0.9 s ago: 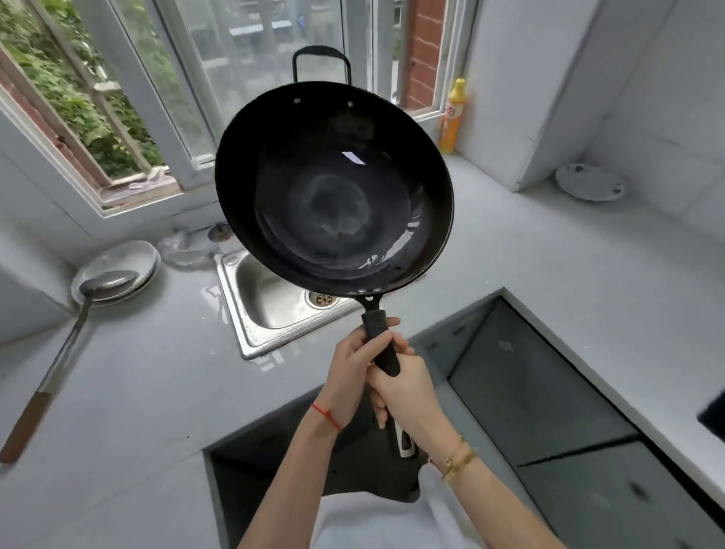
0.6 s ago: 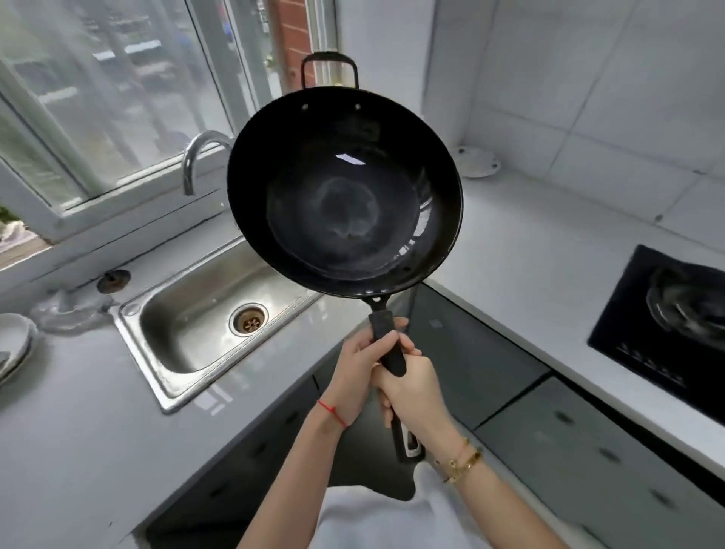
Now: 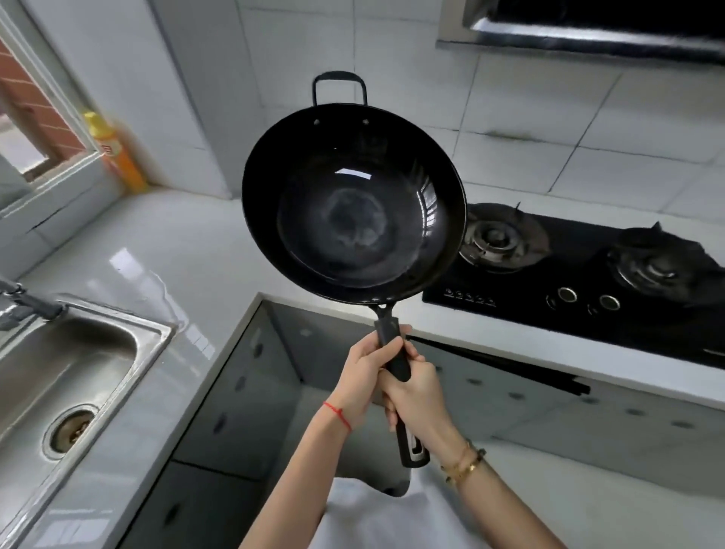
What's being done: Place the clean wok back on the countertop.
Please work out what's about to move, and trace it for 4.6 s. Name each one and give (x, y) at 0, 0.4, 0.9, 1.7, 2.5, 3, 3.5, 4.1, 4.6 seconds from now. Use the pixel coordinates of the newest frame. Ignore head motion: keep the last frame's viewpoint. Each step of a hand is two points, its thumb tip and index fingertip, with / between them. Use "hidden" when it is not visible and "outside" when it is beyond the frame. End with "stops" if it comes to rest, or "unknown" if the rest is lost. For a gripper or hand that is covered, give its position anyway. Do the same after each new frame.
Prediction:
black wok: (355, 207) (435, 199) (566, 235) outside outside outside outside outside outside
left hand: (404, 339)/(413, 334) (456, 334)/(466, 335) (533, 372)/(546, 377) outside outside outside outside outside outside
right hand: (379, 372)/(379, 379) (425, 354)/(426, 367) (494, 383)/(490, 388) outside outside outside outside outside outside

